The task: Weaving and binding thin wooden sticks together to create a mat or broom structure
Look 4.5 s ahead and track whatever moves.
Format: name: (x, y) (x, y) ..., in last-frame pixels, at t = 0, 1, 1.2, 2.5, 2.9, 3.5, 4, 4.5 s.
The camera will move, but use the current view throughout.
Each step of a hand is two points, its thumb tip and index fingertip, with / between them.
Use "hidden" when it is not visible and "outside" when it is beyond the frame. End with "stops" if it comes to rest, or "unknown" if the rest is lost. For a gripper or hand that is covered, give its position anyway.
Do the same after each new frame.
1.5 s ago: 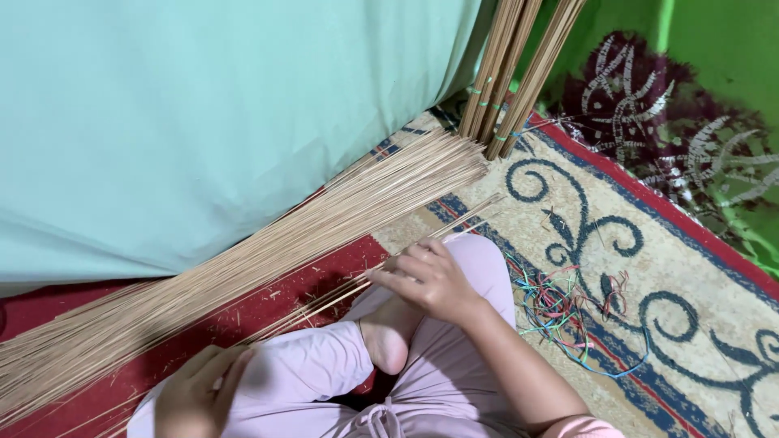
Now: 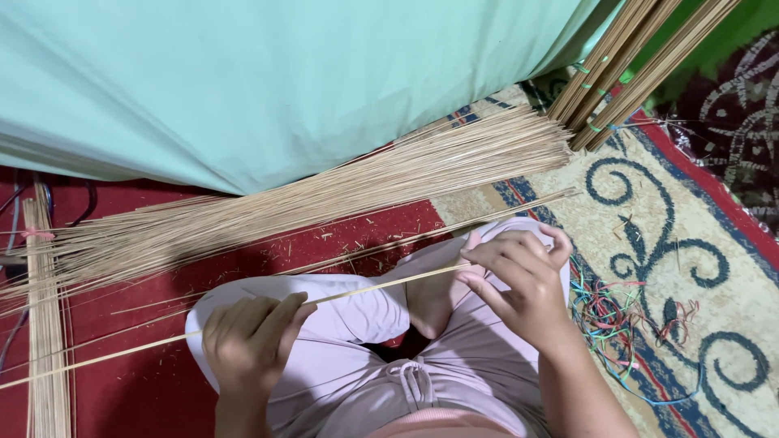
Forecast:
thin wooden stick: (262, 314) (262, 312) (262, 315) (242, 322) (290, 294) (281, 338) (319, 337) (271, 340)
left hand: (313, 303)/(300, 301) (330, 296)/(318, 300) (330, 297)/(320, 294) (249, 299)/(273, 312) (199, 322)/(207, 329) (394, 308)/(381, 309) (315, 341)/(299, 356) (260, 343)/(248, 353)
right hand: (458, 276)/(466, 260) (466, 257)/(461, 265) (471, 254)/(463, 263) (454, 289)/(439, 278) (465, 281)/(460, 270) (423, 300)/(426, 290) (462, 290)/(467, 283) (542, 274)/(541, 263)

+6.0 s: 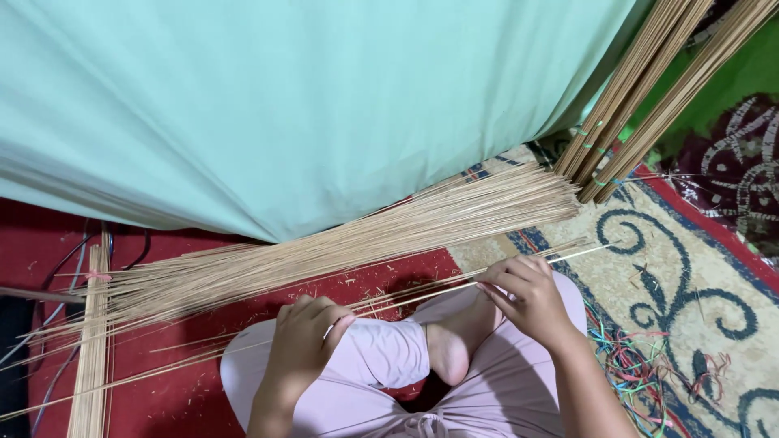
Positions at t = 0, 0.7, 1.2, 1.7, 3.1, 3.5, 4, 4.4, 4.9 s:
thin wooden stick: (310, 331) (336, 297) (352, 287) (351, 289) (332, 333) (300, 328) (301, 335) (312, 341) (330, 343)
left hand: (349, 321)/(347, 324) (372, 296)/(370, 293) (373, 282)/(377, 276) (376, 281)/(373, 283) (353, 329)/(356, 324) (273, 341)/(276, 337) (342, 325)/(336, 328) (379, 323)/(375, 322) (355, 340)/(341, 340)
right hand: (479, 289)/(477, 282) (456, 280)/(453, 274) (445, 265)/(441, 260) (453, 262)/(450, 257) (501, 295)/(499, 287) (542, 284)/(540, 274) (477, 288)/(473, 283) (441, 307)/(436, 305) (490, 300)/(487, 298)

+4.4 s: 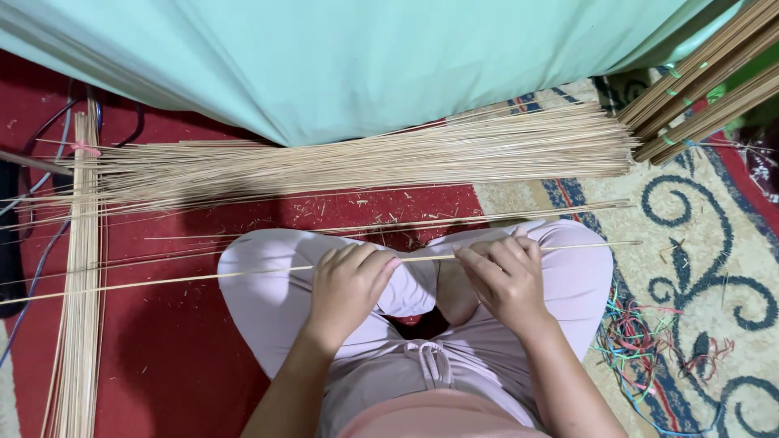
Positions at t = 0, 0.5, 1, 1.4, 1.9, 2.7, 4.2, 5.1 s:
thin wooden stick: (316, 268) (339, 272) (367, 279) (370, 281) (374, 274) (364, 274) (339, 271) (343, 219)
left hand: (394, 261)/(388, 259) (365, 276)/(350, 273) (391, 278)/(378, 277) (400, 283)/(393, 281) (389, 269)/(388, 268) (361, 280)/(364, 252) (431, 270)/(423, 272) (354, 211)/(348, 221)
right hand: (466, 256)/(461, 253) (522, 259)/(520, 256) (554, 268)/(551, 269) (561, 277)/(557, 274) (557, 273)/(553, 271) (542, 270)/(541, 271) (465, 269)/(460, 257) (496, 186)/(494, 181)

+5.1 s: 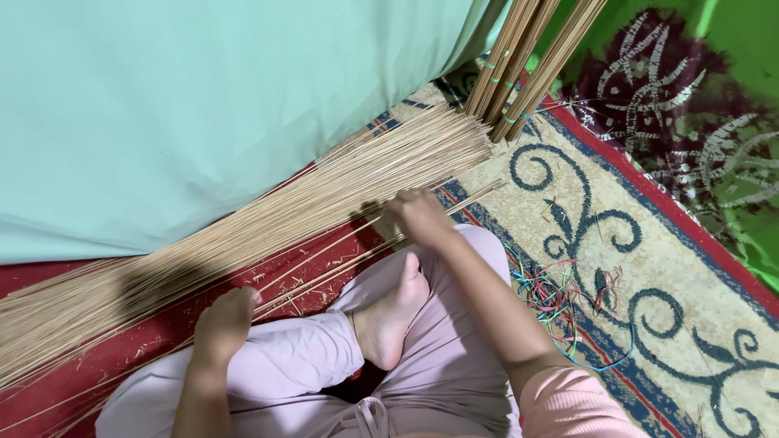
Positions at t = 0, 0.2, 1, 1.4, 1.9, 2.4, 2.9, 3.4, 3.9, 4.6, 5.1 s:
thin wooden stick: (250, 304) (251, 313) (266, 297) stops
thin wooden stick: hidden hidden hidden hidden hidden (241, 351) (244, 392) (214, 431) outside stops
left hand: (255, 296)/(255, 305) (254, 294)/(256, 297) (264, 300)/(257, 293) (262, 263)/(263, 264) (242, 258)/(243, 259) (314, 318)/(305, 312) (218, 407)/(212, 402) (253, 428)/outside (307, 419)/outside (300, 424)/(270, 437) (288, 430)/outside
right hand: (383, 219)/(381, 215) (412, 212)/(410, 212) (412, 234)/(406, 219) (387, 221)/(385, 212) (386, 208)/(382, 203) (350, 301)/(341, 289) (449, 301)/(446, 288) (497, 282)/(488, 280) (429, 337)/(427, 335) (427, 337)/(429, 337) (429, 344)/(430, 343)

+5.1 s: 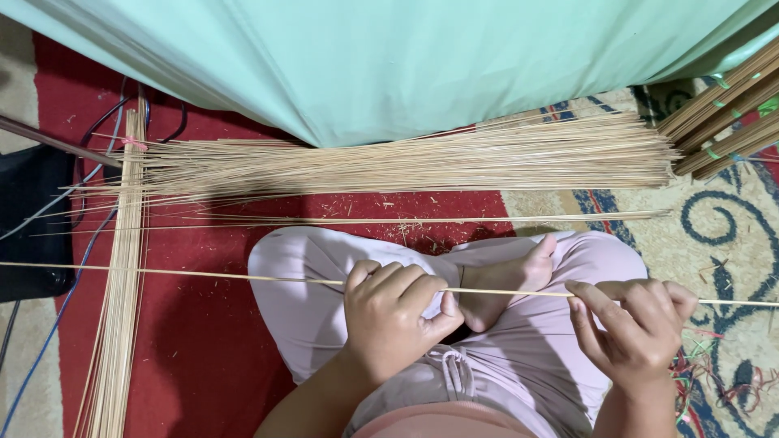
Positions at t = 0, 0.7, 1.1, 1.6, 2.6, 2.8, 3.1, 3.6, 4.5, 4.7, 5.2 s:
left hand: (441, 290)/(434, 301) (438, 290)/(432, 302) (440, 289)/(436, 291) (448, 286)/(444, 289) (436, 282)/(431, 288) (429, 286)/(427, 292) (434, 284)/(429, 293) (426, 283)/(430, 286) (431, 283)/(416, 290) (424, 283)/(419, 290) (419, 284)/(417, 291)

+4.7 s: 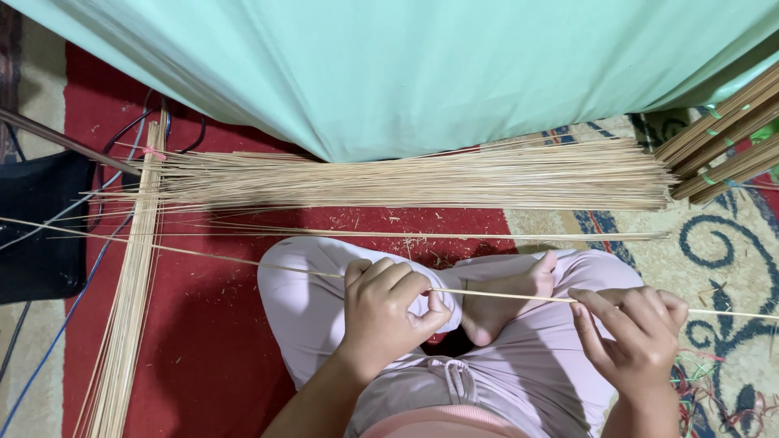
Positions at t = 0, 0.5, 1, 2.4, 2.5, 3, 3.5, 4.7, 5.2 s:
thin wooden stick: (389, 283) (388, 284) (387, 283) (386, 282) (386, 280) (391, 268) (386, 282) (408, 271) (396, 267)
left hand: (428, 290)/(424, 296) (423, 291)/(422, 297) (426, 293)/(424, 294) (410, 286)/(419, 293) (410, 287)/(420, 289) (441, 279)/(434, 258) (467, 287)/(459, 288) (415, 269)/(404, 277) (393, 263)/(382, 271)
right hand: (576, 300)/(576, 299) (577, 299)/(577, 299) (580, 299)/(577, 298) (590, 298)/(586, 296) (591, 298)/(588, 296) (584, 292)/(582, 289) (542, 296)/(542, 285) (554, 284)/(553, 275) (708, 298)/(711, 286)

